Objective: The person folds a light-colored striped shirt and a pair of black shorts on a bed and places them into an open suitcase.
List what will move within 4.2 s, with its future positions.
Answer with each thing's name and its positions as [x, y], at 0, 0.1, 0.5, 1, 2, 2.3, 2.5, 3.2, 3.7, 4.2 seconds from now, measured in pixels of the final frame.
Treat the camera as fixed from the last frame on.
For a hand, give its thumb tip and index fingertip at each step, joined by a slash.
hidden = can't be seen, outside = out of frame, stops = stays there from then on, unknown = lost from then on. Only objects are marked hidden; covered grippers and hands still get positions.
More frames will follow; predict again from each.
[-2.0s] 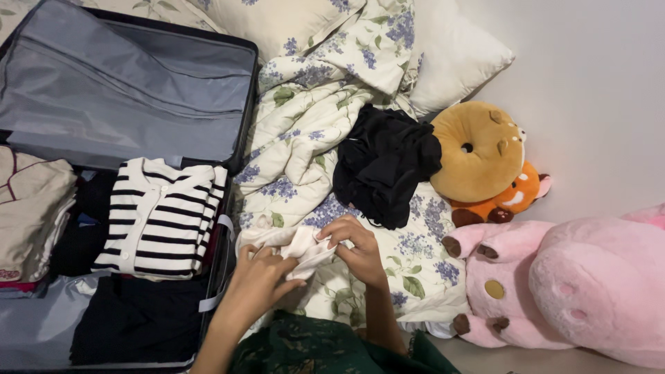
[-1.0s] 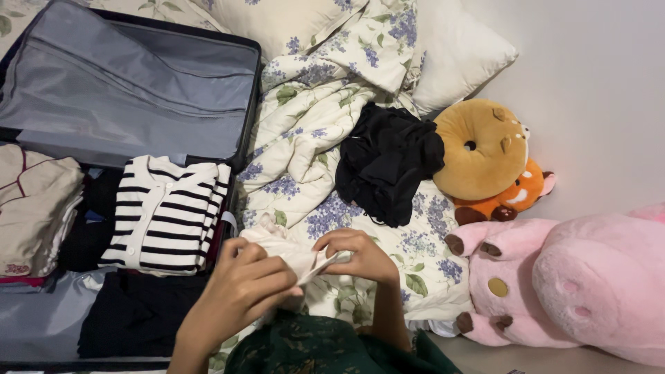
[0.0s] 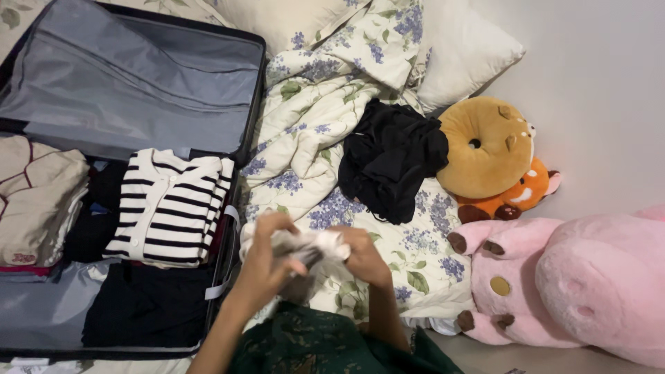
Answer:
cream and pale pink striped shirt: [304, 258] [310, 245] [322, 243] [323, 241] [275, 237] [287, 230] [300, 228] [311, 235] [320, 236] [313, 228]
left hand: [309, 262]/[291, 222] [279, 234]/[270, 215] [292, 259]/[282, 232] [270, 220]/[267, 218] [251, 191]/[248, 203] [236, 184]/[235, 195] [224, 185]/[204, 189] [302, 235]/[297, 215] [299, 220]/[293, 217] [308, 215]/[296, 220]
right hand: [321, 247]/[317, 245] [352, 232]/[345, 224] [376, 230]/[378, 221] [401, 201]/[402, 190] [295, 232]/[296, 226] [340, 213]/[335, 214] [379, 205]/[381, 206] [371, 203]/[374, 203] [360, 198]/[362, 197] [299, 242]/[298, 236]

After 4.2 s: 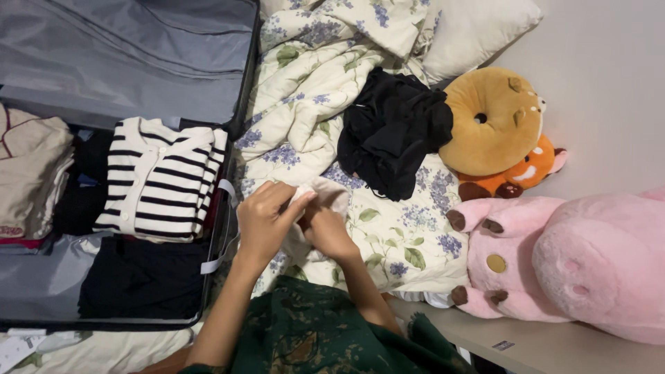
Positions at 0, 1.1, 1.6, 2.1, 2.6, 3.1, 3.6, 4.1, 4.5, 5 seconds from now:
cream and pale pink striped shirt: [315, 208] [324, 220] [306, 214] [304, 206] [318, 209] [308, 211] [293, 206] [306, 210] [321, 218] [299, 217]
left hand: [310, 194]/[297, 199] [329, 224]/[323, 204] [296, 198]/[307, 195] [268, 183]/[240, 167] [317, 210]/[311, 204] [304, 192]/[301, 188] [293, 190]/[291, 187] [286, 185]/[274, 187] [321, 206]/[313, 204] [297, 189]/[290, 198]
right hand: [300, 221]/[299, 215] [336, 212]/[337, 196] [322, 217]/[321, 203] [347, 185]/[342, 189] [342, 182]/[338, 182] [310, 211]/[309, 197] [309, 194]/[304, 187] [333, 185]/[339, 199] [337, 183]/[333, 194] [304, 209]/[310, 197]

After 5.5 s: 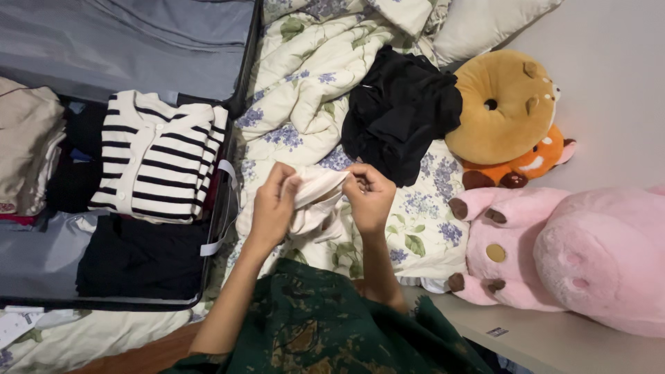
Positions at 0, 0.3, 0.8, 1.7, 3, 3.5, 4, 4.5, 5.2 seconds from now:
cream and pale pink striped shirt: [313, 201] [321, 198] [309, 202] [335, 223] [308, 220] [324, 218] [334, 213] [350, 226] [350, 209]
left hand: [300, 174]/[297, 180] [307, 190]/[288, 166] [288, 173]/[295, 184] [305, 200]/[313, 186] [287, 221]/[285, 215] [277, 213]/[276, 201] [286, 187]/[283, 177] [323, 238]/[323, 201] [297, 186]/[289, 183]
right hand: [348, 174]/[345, 171] [352, 174]/[348, 175] [321, 202]/[328, 173] [376, 231]/[367, 209] [317, 228]/[323, 220] [363, 177]/[362, 180] [389, 210]/[390, 210] [443, 200]/[447, 195] [450, 169]/[454, 170]

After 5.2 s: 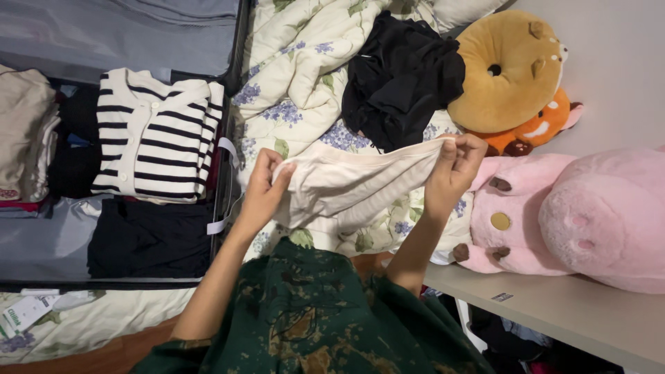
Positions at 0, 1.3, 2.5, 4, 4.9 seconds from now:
cream and pale pink striped shirt: [348, 187] [331, 205] [373, 327] [378, 351] [422, 209]
left hand: [292, 166]/[284, 164] [259, 184]/[257, 176] [202, 325]/[216, 319] [246, 345]/[234, 347] [469, 135]/[474, 127]
right hand: [451, 141]/[456, 141] [396, 227]/[417, 193] [519, 286]/[541, 287] [491, 329]/[488, 323] [488, 260]/[487, 244]

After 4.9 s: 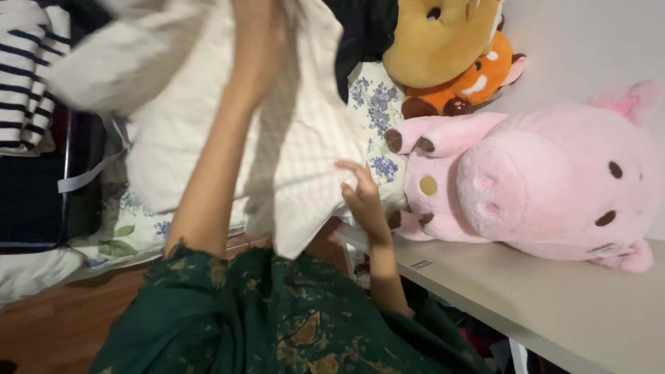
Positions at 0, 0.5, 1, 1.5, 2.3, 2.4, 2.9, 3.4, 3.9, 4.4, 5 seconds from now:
cream and pale pink striped shirt: [249, 119] [239, 109] [228, 115] [209, 113] [200, 116] [201, 116] [195, 108] [183, 100] [201, 126] [189, 103] [199, 110]
left hand: [291, 23]/[297, 12] [212, 166]/[207, 145] [159, 186]/[153, 190] [139, 191]/[128, 189] [108, 206]/[98, 183] [108, 208]/[98, 184] [106, 194]/[106, 180] [82, 157]/[82, 153] [110, 209]/[112, 206] [78, 152]/[82, 151] [123, 176]/[118, 186]
right hand: [342, 186]/[338, 167] [323, 180]/[342, 165] [299, 189]/[300, 183] [299, 188]/[303, 186] [303, 206]/[300, 202] [306, 203]/[300, 200] [316, 178]/[323, 167] [308, 179]/[303, 160] [311, 219]/[304, 215] [273, 116]/[280, 99] [291, 158]/[303, 147]

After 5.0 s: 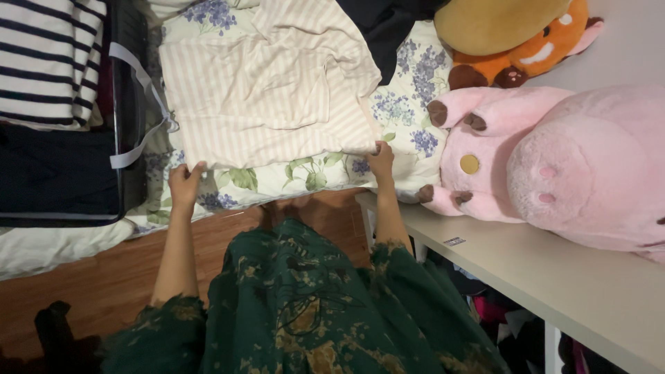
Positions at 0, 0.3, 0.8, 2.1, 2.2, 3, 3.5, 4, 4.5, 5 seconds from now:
cream and pale pink striped shirt: [275, 96] [276, 99] [275, 123] [266, 117] [266, 117] [269, 116] [274, 117] [274, 123] stops
left hand: [202, 164]/[196, 173] [193, 166]/[190, 177] [194, 198]/[181, 198] [206, 157]/[201, 152] [203, 156]/[201, 152] [202, 164]/[174, 159] [205, 170]/[195, 173] [190, 186]/[177, 188] [198, 165]/[188, 153] [233, 139]/[233, 129]
right hand: [363, 150]/[375, 138] [370, 147]/[374, 150] [378, 165]/[387, 156] [302, 133]/[283, 113] [298, 133]/[281, 114] [345, 142]/[355, 125] [364, 152]/[378, 144] [376, 159]/[383, 151] [381, 137]/[385, 126] [325, 112]/[323, 91]

